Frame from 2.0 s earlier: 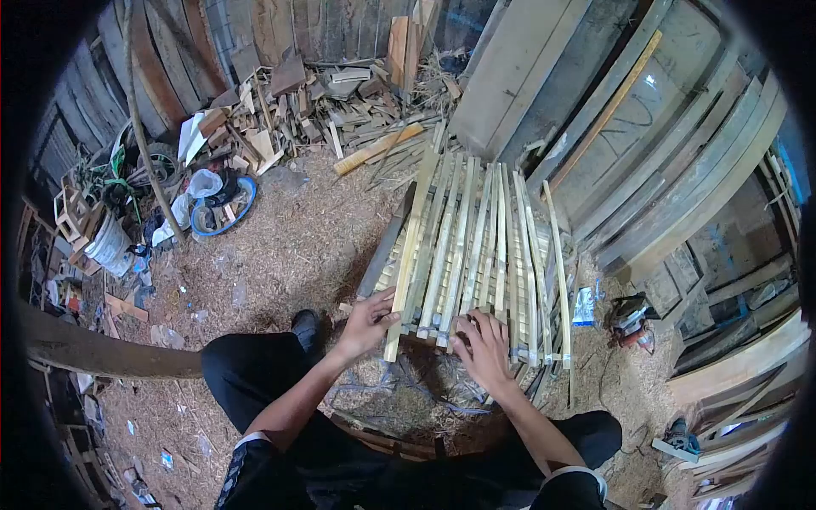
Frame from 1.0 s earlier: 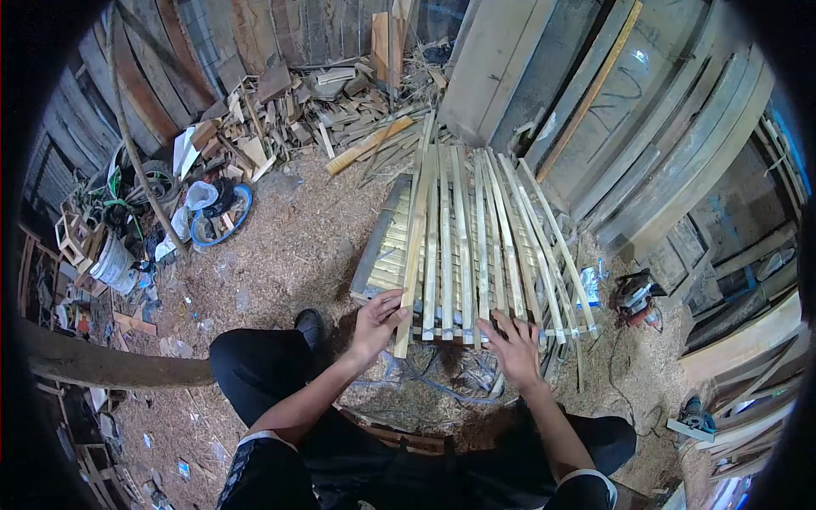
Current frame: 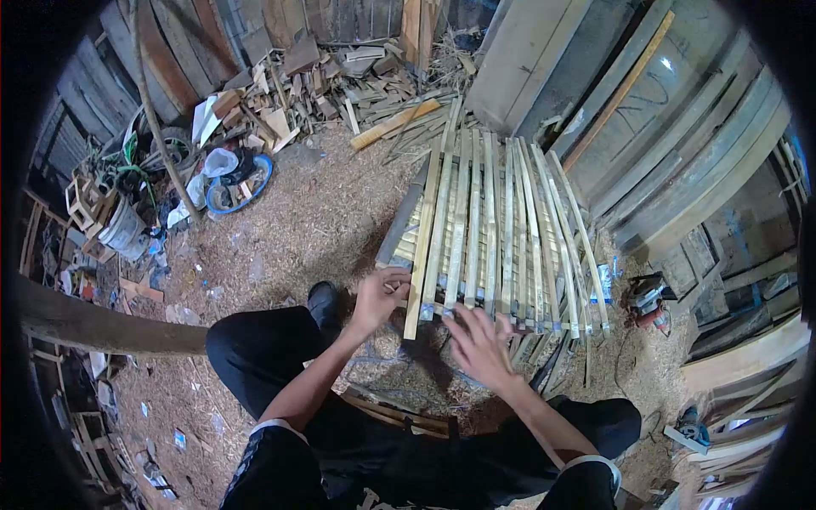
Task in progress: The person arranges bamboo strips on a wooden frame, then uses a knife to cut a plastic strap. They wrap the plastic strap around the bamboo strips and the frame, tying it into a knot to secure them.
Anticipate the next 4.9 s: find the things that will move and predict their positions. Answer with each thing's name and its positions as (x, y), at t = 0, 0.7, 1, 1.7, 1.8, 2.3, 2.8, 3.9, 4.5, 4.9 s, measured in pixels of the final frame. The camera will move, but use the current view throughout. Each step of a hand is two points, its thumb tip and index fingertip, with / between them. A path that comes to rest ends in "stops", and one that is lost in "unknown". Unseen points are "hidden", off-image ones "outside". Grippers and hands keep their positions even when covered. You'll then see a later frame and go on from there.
loose bamboo strip: (423, 238) (424, 220) (418, 219) (417, 223) (415, 223) (417, 221) (415, 222) (416, 220) stops
left hand: (407, 287)/(405, 274) (412, 299)/(404, 295) (405, 295)/(401, 290) (388, 304)/(392, 299) (387, 302)/(392, 299) (399, 298)/(399, 297) (401, 299)/(400, 294) (401, 301)/(403, 300) (403, 296)/(404, 279) (403, 298)/(405, 279)
right hand: (452, 344)/(448, 318) (424, 336)/(406, 323) (411, 339)/(406, 320) (407, 323)/(409, 310) (406, 320)/(407, 305) (405, 318)/(409, 302) (408, 318)/(417, 304) (407, 318)/(413, 301) stops

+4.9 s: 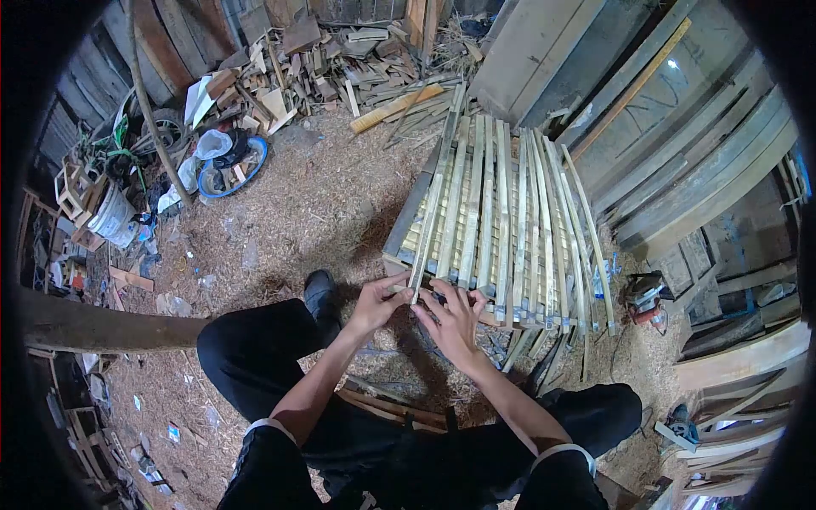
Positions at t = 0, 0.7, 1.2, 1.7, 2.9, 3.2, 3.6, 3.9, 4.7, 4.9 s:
grey-blue plastic strap: hidden hidden hidden hidden hidden hidden (467, 368) (467, 368) (471, 366) (491, 362)
left hand: (412, 293)/(413, 273) (409, 291)/(406, 277) (409, 292)/(413, 281) (408, 293)/(410, 283) (407, 297)/(404, 284) (395, 285)/(385, 267) (461, 332)/(468, 319) (471, 362)/(488, 353) (463, 365)/(476, 347) (483, 369)/(491, 356)
right hand: (417, 310)/(423, 294) (418, 308)/(424, 294) (418, 310)/(423, 296) (417, 310)/(423, 297) (416, 310)/(423, 293) (431, 314)/(442, 289) (480, 327)/(485, 311) (507, 367)/(515, 353) (474, 374)/(475, 367) (504, 375)/(502, 360)

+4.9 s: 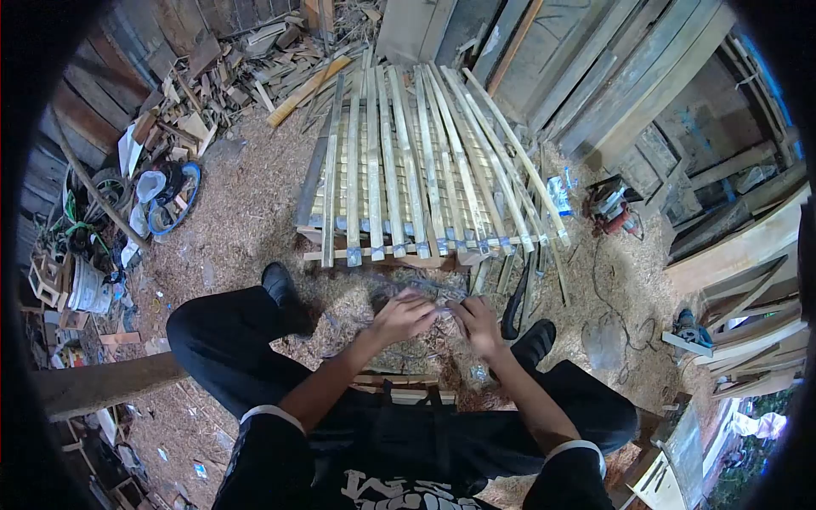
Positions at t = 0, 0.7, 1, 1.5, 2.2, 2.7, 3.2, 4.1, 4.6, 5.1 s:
grey-blue plastic strap: (442, 307) (434, 242) (418, 255) (459, 256) (453, 258) (415, 240) (419, 269) (413, 260) (420, 283) (419, 280)
left hand: (433, 316)/(438, 300) (412, 248)/(412, 235) (405, 268)/(405, 245) (422, 317)/(416, 256) (432, 288)/(441, 267) (329, 221)/(326, 217) (385, 267)/(380, 244) (398, 260)/(378, 226) (407, 277)/(413, 250) (320, 215)/(320, 183)
right hand: (458, 317)/(449, 301) (475, 257)/(476, 238) (448, 260)/(445, 253) (494, 207)/(486, 206) (458, 245)/(452, 240) (507, 242)/(507, 239) (448, 264)/(456, 230) (433, 285)/(428, 273) (428, 312)/(421, 277) (435, 315)/(440, 309)

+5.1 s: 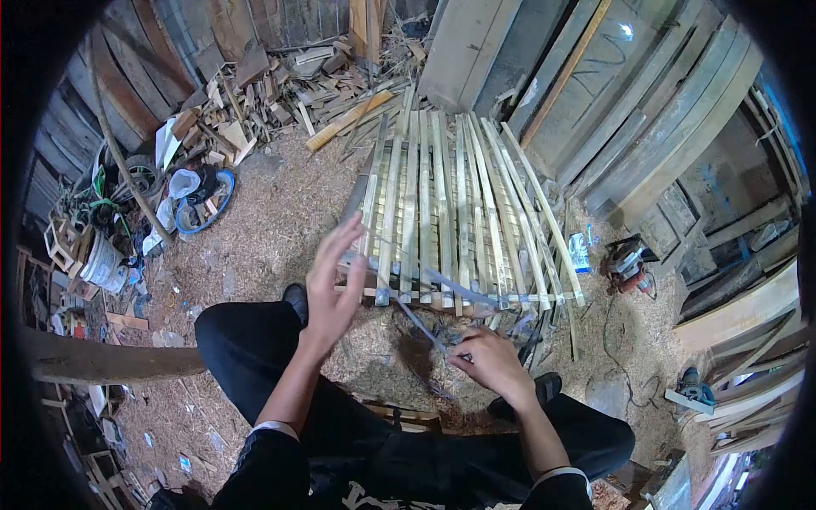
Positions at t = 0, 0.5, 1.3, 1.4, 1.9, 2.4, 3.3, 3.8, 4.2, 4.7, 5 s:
grey-blue plastic strap: (440, 325) (436, 327) (433, 294) (430, 296) (441, 320) (452, 298) (435, 317) (430, 310) (454, 329) (463, 317) (473, 316)
left hand: (362, 259)/(366, 229) (419, 320)/(427, 287) (348, 259)/(361, 248) (341, 257)/(354, 245) (403, 291)/(406, 277) (373, 276)/(375, 263) (397, 302)/(413, 297) (321, 253)/(336, 247) (440, 339)/(449, 320) (419, 309)/(420, 304) (452, 322)/(454, 315)
right hand: (452, 361)/(457, 355) (457, 350)/(452, 340) (473, 326)/(475, 326) (478, 330)/(479, 329) (456, 330)/(465, 300) (506, 300)/(499, 313) (459, 331)/(459, 326) (463, 332)/(466, 329) (461, 338)/(463, 334) (510, 333)/(513, 332) (506, 340)/(516, 313)

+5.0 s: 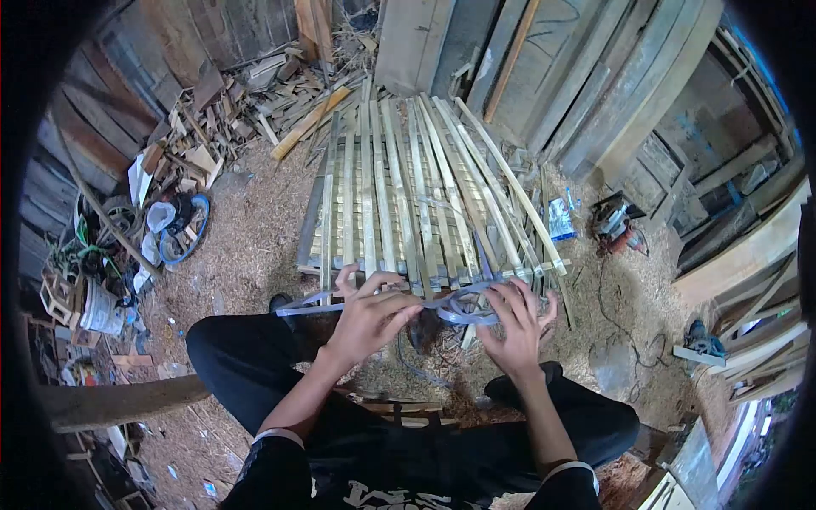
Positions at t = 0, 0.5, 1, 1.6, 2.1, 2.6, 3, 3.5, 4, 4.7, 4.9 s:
grey-blue plastic strap: (440, 303) (424, 311) (458, 301) (508, 299) (525, 297) (513, 312) (477, 302) (471, 300) (486, 296) (511, 306) (535, 313)
large knife with black handle: hidden hidden hidden (543, 311) (529, 314) (582, 305) (538, 287) (529, 326) (529, 330) (525, 314) (524, 308)
left hand: (416, 313)/(418, 305) (397, 312)/(401, 304) (457, 352)/(460, 330) (518, 329)/(516, 324) (522, 320)/(520, 315) (507, 315)/(505, 307) (466, 287)/(464, 294) (456, 278)/(460, 281) (483, 293)/(482, 285) (507, 311)/(501, 310) (529, 327)/(524, 325)
right hand: (481, 324)/(487, 294) (445, 319)/(446, 314) (471, 339)/(470, 331) (538, 326)/(549, 315) (507, 335)/(527, 325) (565, 334)/(573, 332) (559, 344)/(579, 321) (551, 364)/(569, 340) (545, 356)/(560, 339) (548, 346)/(566, 331) (547, 342)/(565, 326)

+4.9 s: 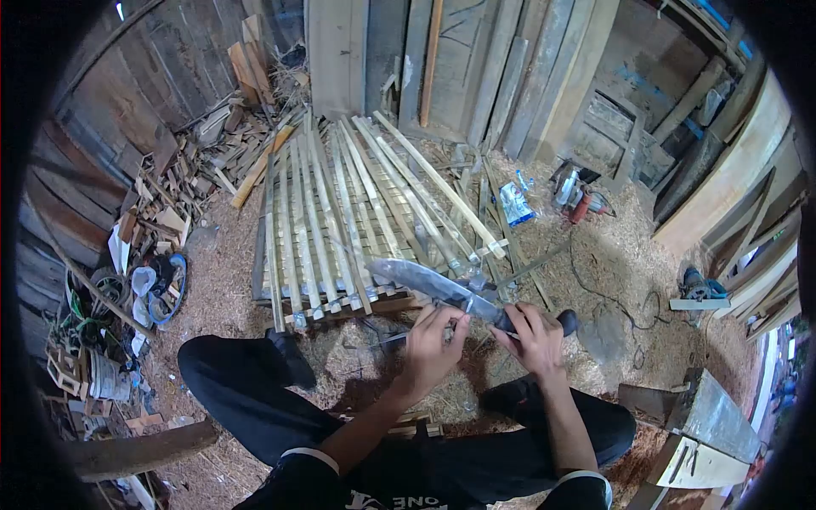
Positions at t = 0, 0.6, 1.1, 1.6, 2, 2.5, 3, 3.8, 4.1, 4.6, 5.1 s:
grey-blue plastic strap: (468, 301) (472, 287) (464, 284) (477, 282) (496, 276) (487, 287) (479, 288) (492, 312) (464, 282) (429, 261) (362, 263)
large knife with black handle: (462, 298) (460, 283) (452, 290) (473, 285) (491, 274) (495, 275) (504, 286) (527, 260) (505, 291) (480, 331) (480, 331)
left hand: (465, 317)/(459, 316) (457, 306)/(454, 302) (454, 318)/(449, 314) (455, 311)/(454, 306) (487, 299)/(483, 294) (492, 292)/(491, 289) (491, 292)/(489, 291) (488, 286)/(491, 284) (454, 267)/(459, 269) (426, 254)/(429, 249) (351, 290)/(368, 287)
right hand: (496, 328)/(509, 308) (502, 317)/(520, 296) (494, 317)/(508, 295) (515, 317)/(534, 296) (524, 310)/(543, 288) (525, 308)/(545, 288) (532, 320)/(550, 299) (534, 302)/(550, 298) (502, 320)/(523, 302) (488, 284)/(491, 266) (373, 220)/(376, 217)

